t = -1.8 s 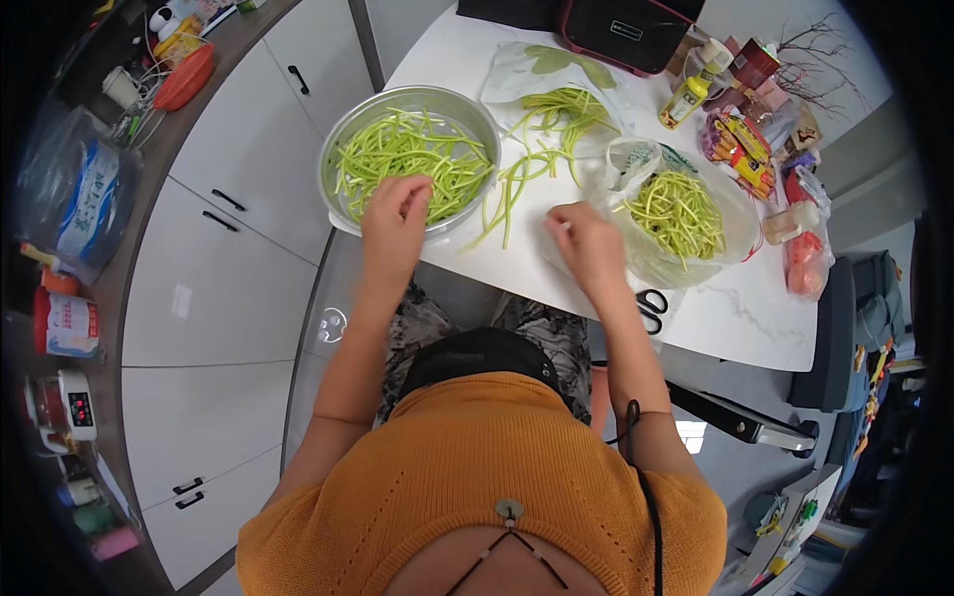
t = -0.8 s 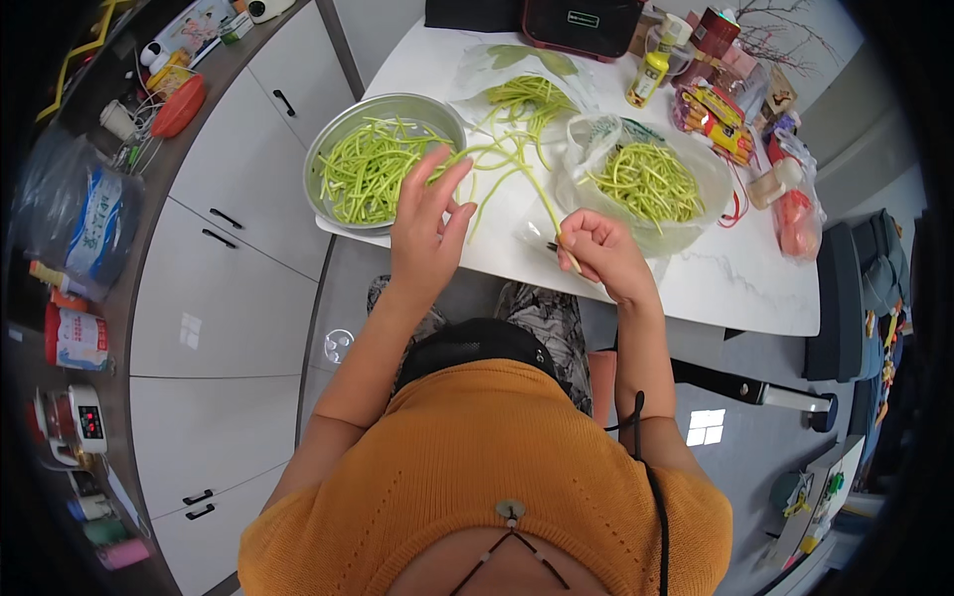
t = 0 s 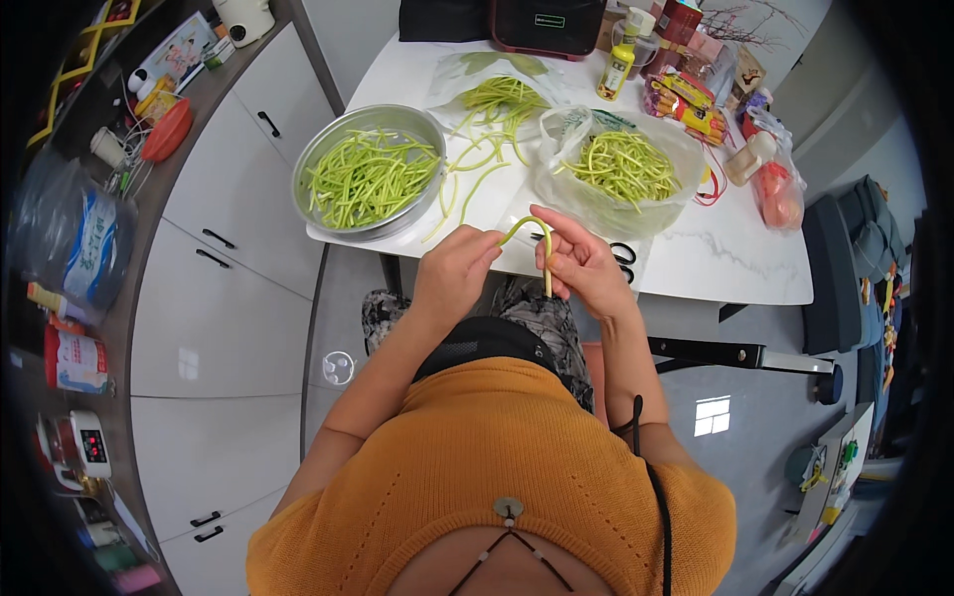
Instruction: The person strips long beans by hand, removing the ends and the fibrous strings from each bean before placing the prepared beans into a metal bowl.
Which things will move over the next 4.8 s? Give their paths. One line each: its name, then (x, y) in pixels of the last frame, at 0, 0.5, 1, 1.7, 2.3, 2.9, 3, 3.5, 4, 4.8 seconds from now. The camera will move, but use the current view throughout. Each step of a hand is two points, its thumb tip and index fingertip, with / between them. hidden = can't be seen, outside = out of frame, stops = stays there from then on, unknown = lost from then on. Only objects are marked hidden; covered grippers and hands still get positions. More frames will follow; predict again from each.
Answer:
long green bean: (528, 219) (530, 233) (535, 244) (528, 245) (535, 260) (523, 238) (521, 239) (500, 256) (475, 227) (519, 243)
left hand: (492, 250)/(498, 234) (503, 269)/(506, 253) (509, 271)/(511, 257) (494, 255)/(500, 242) (510, 269)/(514, 258) (504, 258)/(514, 258) (501, 254)/(516, 257) (481, 235)/(484, 219) (485, 231)/(490, 234) (521, 268)/(513, 287)
right hand: (548, 260)/(534, 211) (552, 241)/(536, 217) (563, 232)/(549, 220) (559, 265)/(531, 233) (547, 266)/(537, 247) (562, 231)/(554, 220) (562, 231)/(554, 220) (543, 248)/(544, 245) (521, 266)/(524, 268) (535, 255)/(538, 248)

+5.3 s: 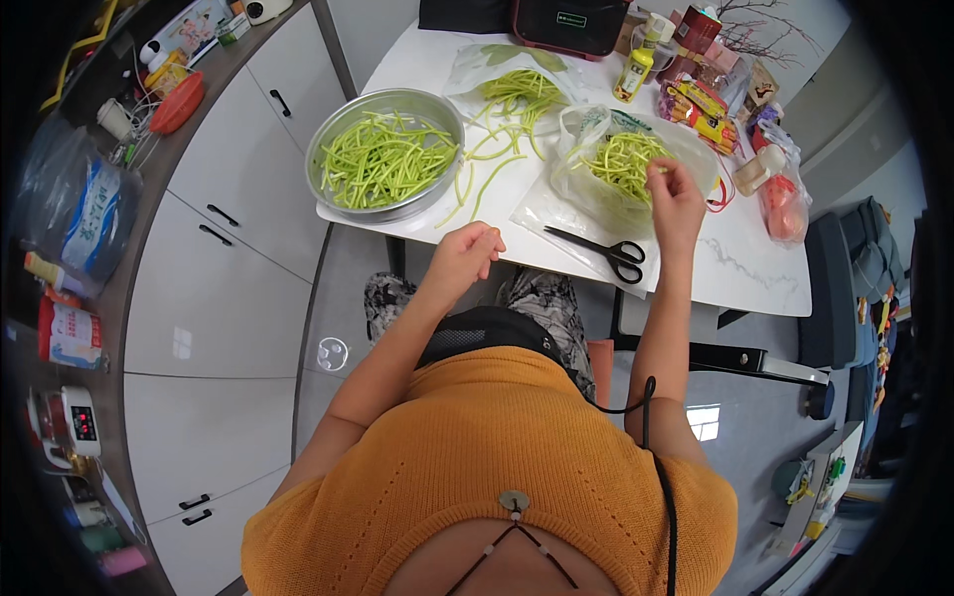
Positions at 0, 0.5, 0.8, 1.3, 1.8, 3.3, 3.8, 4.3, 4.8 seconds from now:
long green bean: (487, 180) (487, 180) (485, 176) (499, 209) (553, 231) (522, 230) (459, 221) (461, 217) (482, 224)
left hand: (496, 233)/(502, 251) (443, 215)/(455, 230) (438, 218)/(450, 229) (469, 231)/(465, 202) (499, 238)/(507, 230) (513, 238)/(512, 235) (446, 197)/(450, 197) (454, 200)/(458, 192) (482, 216)/(485, 205)
right hand: (647, 172)/(648, 166) (517, 208)/(517, 202) (488, 214)/(485, 209) (513, 212)/(509, 211) (581, 223)/(561, 218) (545, 232)/(545, 222) (581, 235)/(579, 222) (606, 190)/(605, 178) (508, 268)/(513, 266)

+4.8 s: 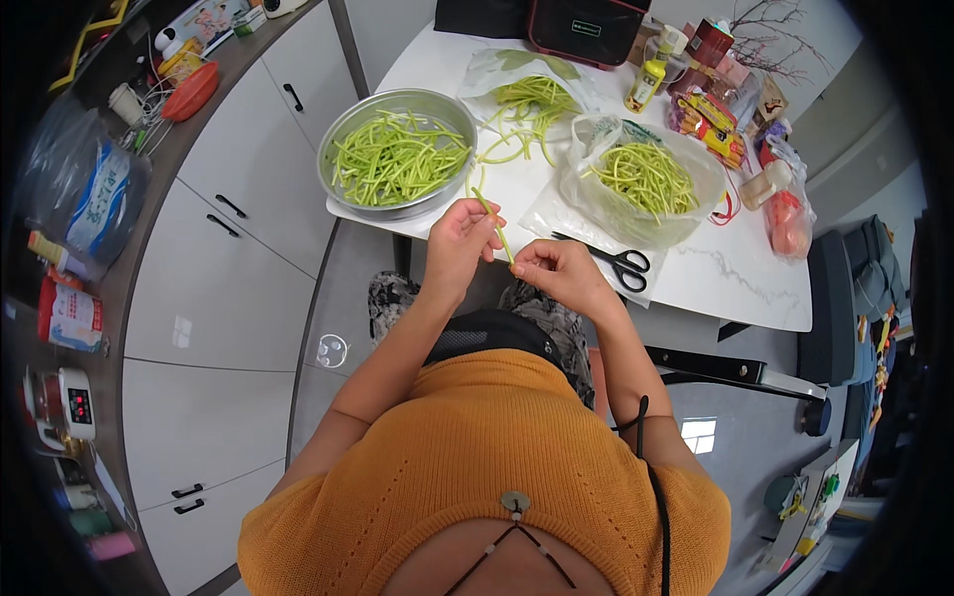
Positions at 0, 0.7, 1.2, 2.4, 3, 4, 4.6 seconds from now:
long green bean: (495, 225) (508, 231) (543, 227) (503, 202) (382, 152) hidden hidden
long green bean: (481, 179) (481, 179) (481, 179) (481, 179) (481, 179) (477, 211) (534, 216)
left hand: (492, 218)/(495, 207) (495, 222)/(502, 221) (507, 234)/(508, 233) (483, 219)/(483, 219) (399, 157)/(396, 150) (465, 228)/(466, 207) (490, 222)/(493, 213)
right hand: (516, 271)/(520, 269) (529, 263)/(530, 255) (555, 248)/(547, 222) (567, 263)/(567, 258) (630, 181)/(628, 168) (523, 216)/(525, 213) (548, 236)/(549, 234)

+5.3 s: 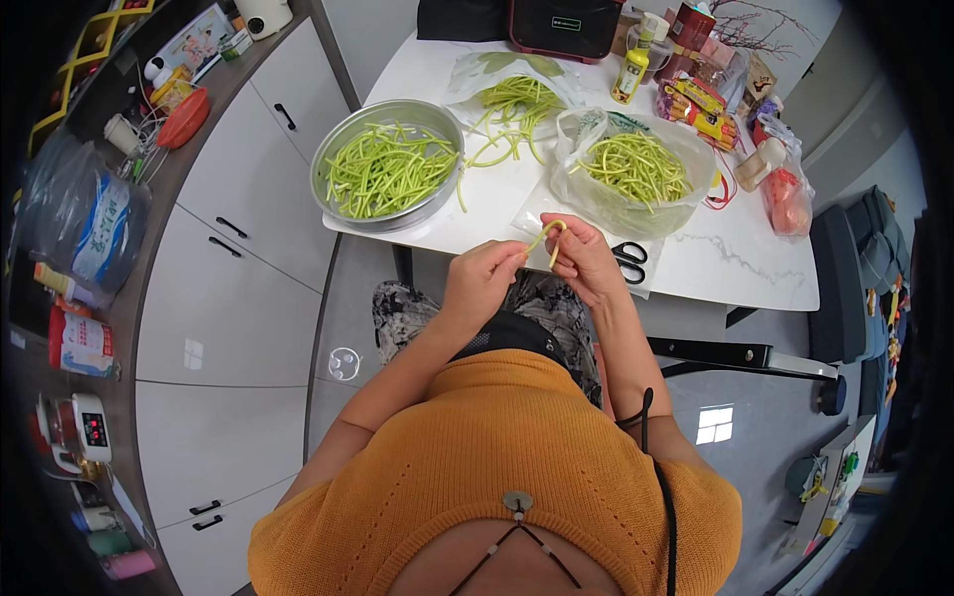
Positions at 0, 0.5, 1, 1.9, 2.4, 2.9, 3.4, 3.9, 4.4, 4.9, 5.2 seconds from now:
long green bean: (546, 229) (540, 232) (513, 224) (448, 205) (517, 218) (534, 242) (516, 241) (524, 242) (528, 258) (529, 250) (520, 230)
left hand: (519, 257)/(523, 248) (517, 255)/(522, 248) (486, 229)/(494, 228) (458, 216)/(464, 212) (512, 249)/(513, 242) (512, 244)/(513, 227) (500, 235)/(502, 226) (522, 261)/(518, 256) (513, 254)/(508, 250) (525, 263)/(521, 258) (507, 248)/(503, 241)
right hand: (560, 230)/(543, 220) (550, 229)/(547, 224) (549, 238)/(551, 232) (613, 216)/(613, 200) (563, 225)/(560, 214) (541, 247)/(544, 242) (533, 258)/(534, 250) (536, 245)/(541, 241) (529, 262)/(517, 243) (538, 247)/(530, 235) (550, 232)/(548, 218)

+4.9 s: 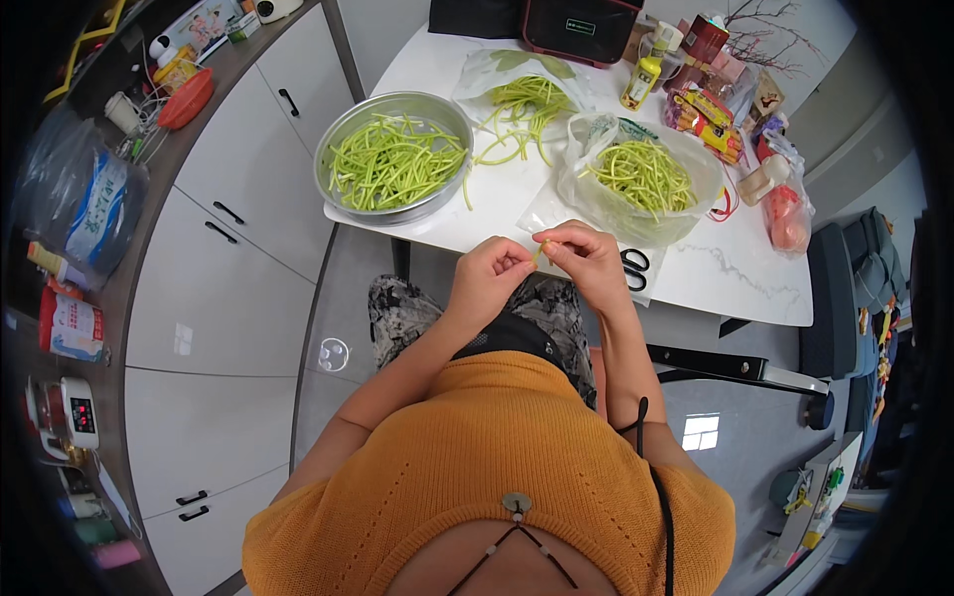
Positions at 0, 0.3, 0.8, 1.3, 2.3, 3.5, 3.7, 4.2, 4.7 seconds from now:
short green bean: (465, 191) (465, 191) (465, 191) (464, 188) (516, 215) (534, 228) hidden hidden hidden
long curved green bean: (501, 159) (501, 159) (501, 159) (501, 159) (501, 159) (501, 159) (501, 159) (501, 159) (474, 186)
left hand: (529, 265)/(527, 259) (512, 248)/(509, 241) (470, 228)/(470, 225) (449, 237)/(450, 231) (504, 237)/(505, 235) (518, 242)/(521, 231) (504, 226)/(504, 205) (472, 226)/(472, 214) (468, 232)/(466, 216)
right hand: (545, 249)/(537, 236) (557, 235)/(556, 221) (618, 180)/(617, 167) (472, 215)/(487, 210) (539, 230)/(532, 214) (545, 237)/(546, 234) (600, 202)/(605, 196) (536, 171)/(531, 163) (519, 197)/(519, 193)

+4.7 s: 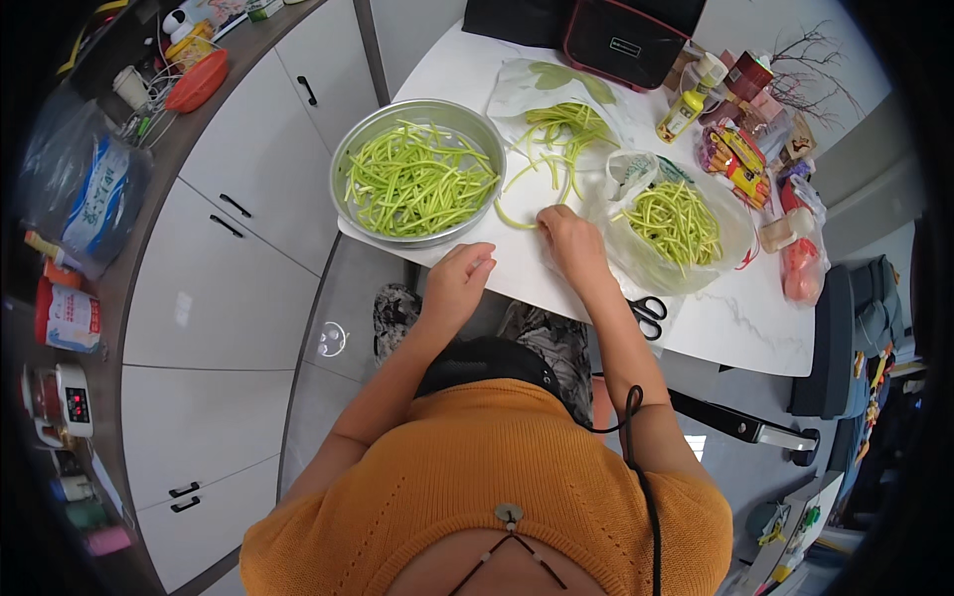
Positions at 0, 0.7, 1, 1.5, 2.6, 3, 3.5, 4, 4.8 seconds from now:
long curved green bean: (501, 213) (525, 242) (556, 258) (595, 258) (589, 259) (577, 251) (570, 283) (564, 284) (496, 266)
left hand: (491, 263)/(490, 246) (489, 247)/(495, 236) (504, 251)/(513, 244) (533, 284)/(544, 280) (542, 292)/(552, 289) (533, 279)/(539, 263) (547, 289)/(552, 269) (547, 288)/(546, 279) (449, 219)/(449, 213)
right hand: (545, 228)/(546, 224) (567, 275)/(560, 264) (584, 293)/(568, 281) (637, 268)/(606, 274) (615, 256)/(600, 253) (599, 267)/(590, 269) (573, 289)/(572, 280) (570, 289)/(574, 282) (703, 215)/(710, 208)

